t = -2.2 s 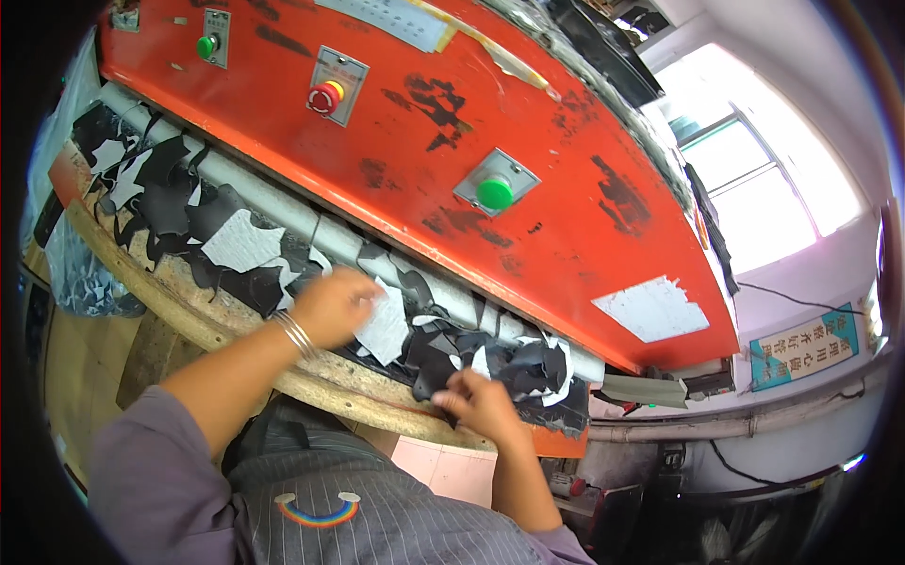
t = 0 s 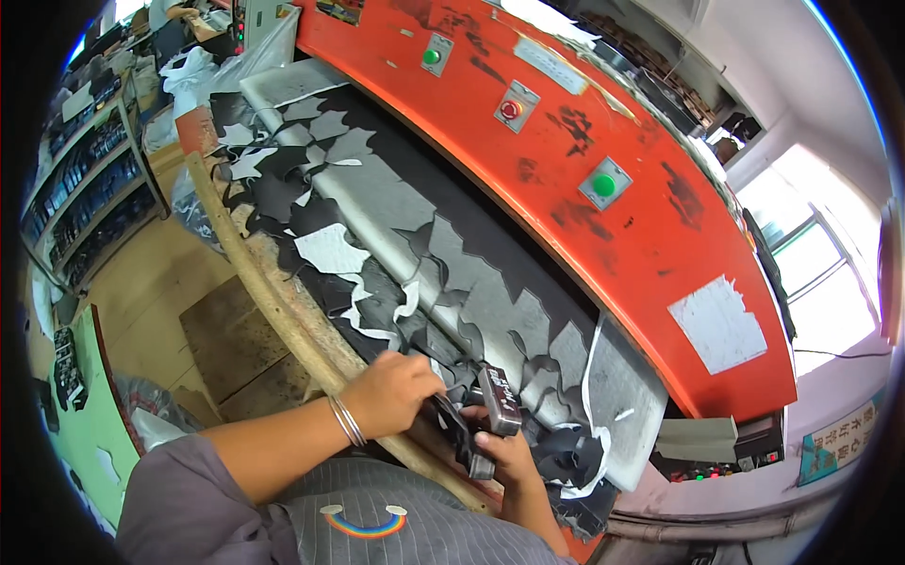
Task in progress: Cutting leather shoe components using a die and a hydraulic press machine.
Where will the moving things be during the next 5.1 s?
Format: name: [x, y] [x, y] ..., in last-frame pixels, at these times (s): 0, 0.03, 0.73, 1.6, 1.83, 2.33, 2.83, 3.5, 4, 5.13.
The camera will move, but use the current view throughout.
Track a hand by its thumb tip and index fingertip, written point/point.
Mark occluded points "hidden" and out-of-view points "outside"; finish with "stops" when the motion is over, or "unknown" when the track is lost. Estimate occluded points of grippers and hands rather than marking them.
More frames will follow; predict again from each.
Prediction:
bunch of black and white cut leather pieces: [269, 169] [269, 169] [269, 169] [274, 167] [257, 127] [289, 183] [279, 142] [271, 212] [221, 342] [89, 469]
grey cut leather piece: hidden hidden [290, 225] [265, 198] [283, 226] [315, 277] [308, 251] [301, 323] [197, 321] hidden
dark metal cutting die: [455, 432] [449, 426] hidden hidden hidden hidden [449, 405] stops
left hand: [421, 395]/[441, 389] [405, 380]/[423, 375] [270, 168]/[272, 156] [234, 141]/[231, 133] [225, 111]/[223, 105] [252, 159]/[251, 151] [238, 131]/[249, 116] [238, 200]/[234, 181] [166, 316]/[188, 313] [89, 442]/[91, 439]
right hand: [471, 443]/[467, 412] [461, 437]/[462, 410] [299, 247]/[288, 193] [274, 199]/[276, 176] [284, 235]/[298, 207] [317, 273]/[333, 272] [311, 258]/[325, 251] [301, 333]/[321, 299] [198, 320]/[207, 306] [142, 363]/[142, 353]

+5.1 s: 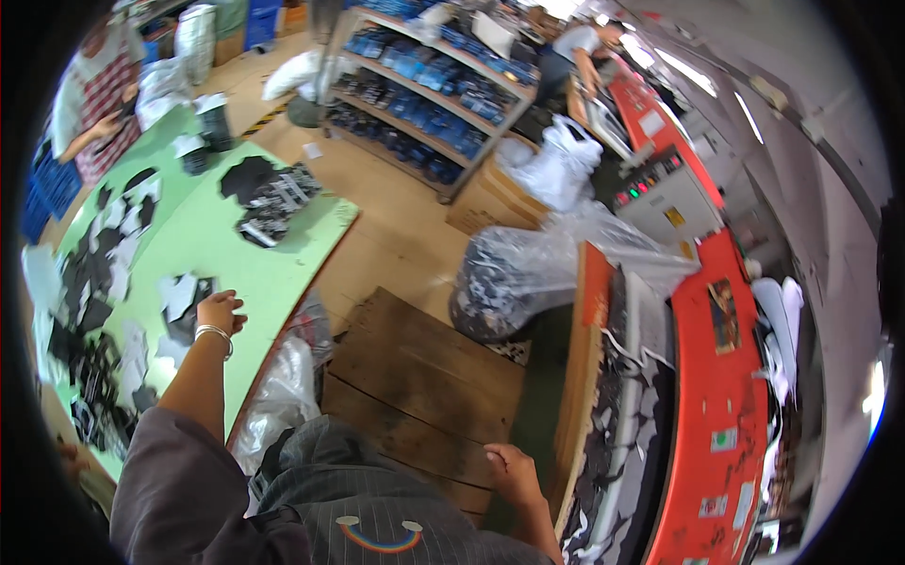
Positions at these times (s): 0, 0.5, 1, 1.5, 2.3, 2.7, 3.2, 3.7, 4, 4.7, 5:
large black leather sheet: [653, 452] [653, 452] [624, 448] [621, 453] [603, 459] [623, 454] [622, 451] [619, 453] [623, 443] stops
left hand: [222, 304]/[226, 301] [530, 291]/[519, 296] [643, 346]/[637, 346] [659, 364]/[651, 364] [649, 367]/[645, 357] [647, 373]/[639, 368] [643, 369]/[639, 357] [631, 370]/[627, 363] [608, 395]/[618, 374] [557, 483]/[542, 488] [524, 411]/[489, 408]
right hand: [485, 455]/[485, 444] [611, 513]/[619, 514] [603, 553]/outside [597, 558]/outside outside [613, 555]/outside [608, 555]/[598, 564] outside [608, 511]/[622, 515] [703, 495]/[662, 490] [730, 460]/[698, 481]

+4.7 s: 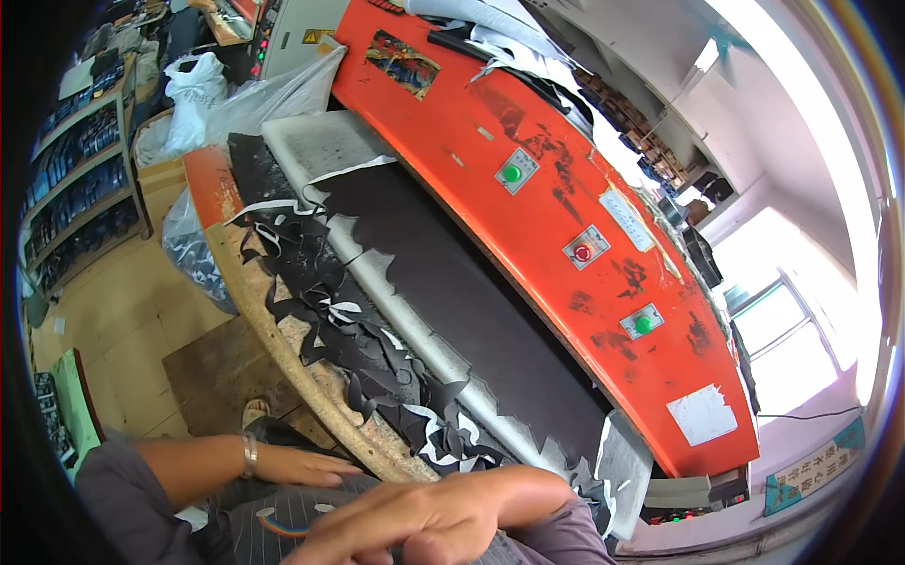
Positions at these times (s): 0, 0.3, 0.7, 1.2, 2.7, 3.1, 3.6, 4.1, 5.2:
left hand: [336, 482]/[352, 478] [243, 419]/[240, 432] [190, 321]/[180, 310] unknown

